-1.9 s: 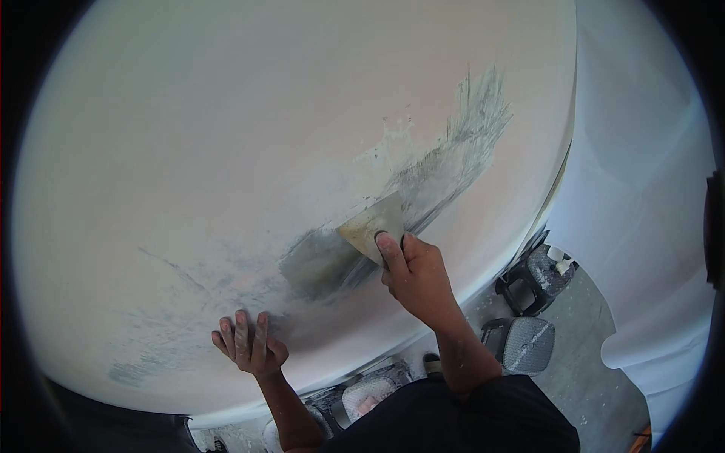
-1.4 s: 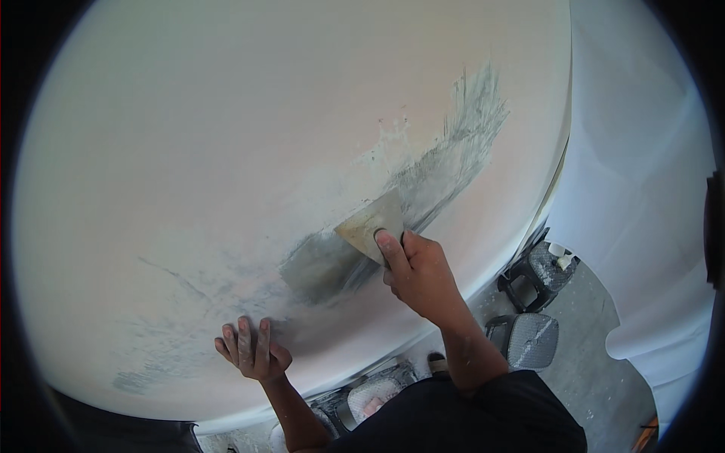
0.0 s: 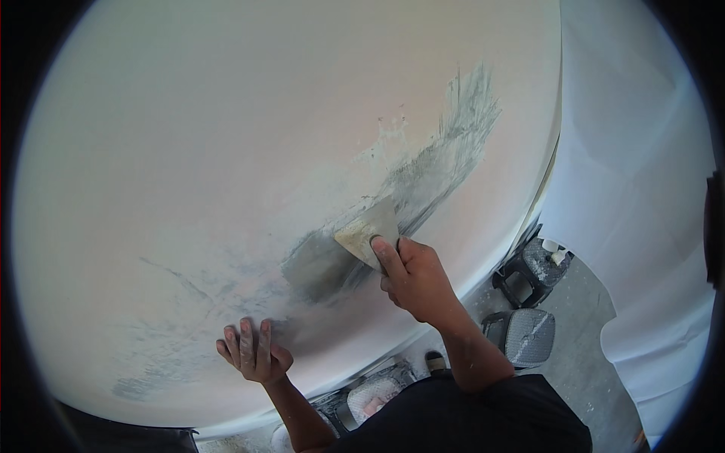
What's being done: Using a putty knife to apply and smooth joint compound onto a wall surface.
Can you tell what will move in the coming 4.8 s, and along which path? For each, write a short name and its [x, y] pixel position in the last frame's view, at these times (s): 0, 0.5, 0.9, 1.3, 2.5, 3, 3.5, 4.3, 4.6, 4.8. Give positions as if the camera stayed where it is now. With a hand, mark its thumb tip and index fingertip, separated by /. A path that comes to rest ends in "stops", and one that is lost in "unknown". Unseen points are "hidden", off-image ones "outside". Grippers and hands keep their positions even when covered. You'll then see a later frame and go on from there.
triangular putty knife: [372, 230] [414, 213] [437, 194] [402, 208] [471, 149] [449, 167] [442, 171] [442, 159] [474, 124] [452, 148]
right hand: [374, 236]/[389, 264] [416, 223]/[415, 244] [415, 211]/[415, 220] [406, 212]/[407, 226] [459, 162]/[464, 166] [448, 171]/[456, 166] [449, 166]/[458, 167] [449, 161]/[459, 163] [458, 146]/[465, 147] [452, 154]/[459, 155]

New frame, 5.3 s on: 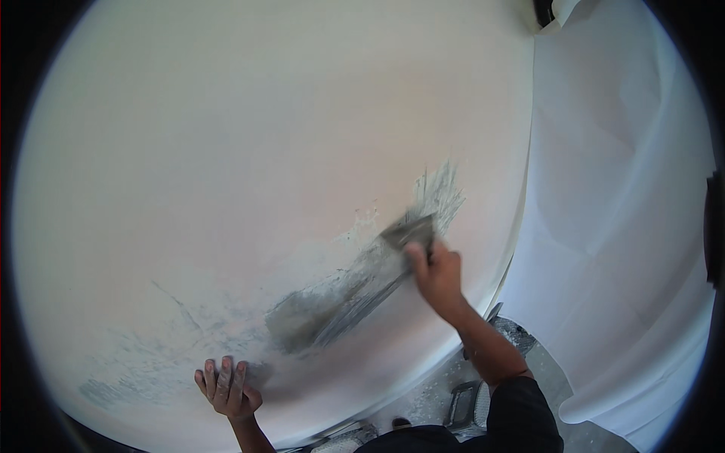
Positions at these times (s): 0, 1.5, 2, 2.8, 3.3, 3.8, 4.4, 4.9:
triangular putty knife: [412, 234] [431, 225] [432, 229] [448, 217] [458, 211] [434, 226] [435, 223] [429, 229]
right hand: [414, 241]/[423, 242] [430, 230]/[438, 238] [427, 235]/[435, 240] [426, 239]/[432, 245] [435, 229]/[439, 233] [424, 238]/[430, 246] [407, 250]/[420, 251] [407, 251]/[417, 253]

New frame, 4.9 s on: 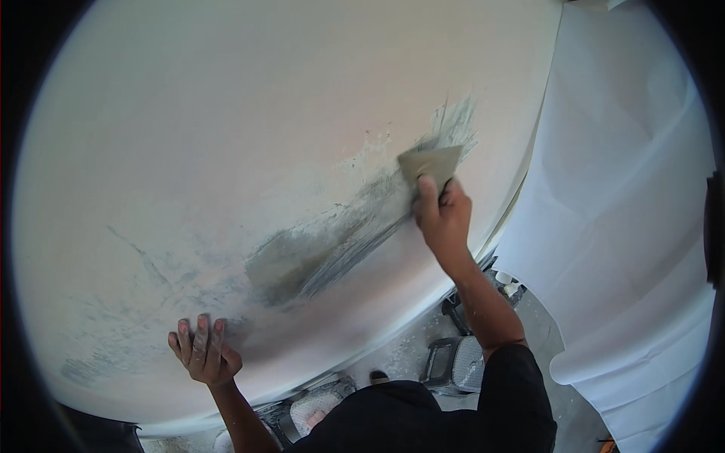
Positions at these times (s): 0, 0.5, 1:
triangular putty knife: [431, 165] [455, 146] [462, 132]
right hand: [406, 187]/[416, 191] [426, 170]/[431, 182] [442, 154]/[442, 169]

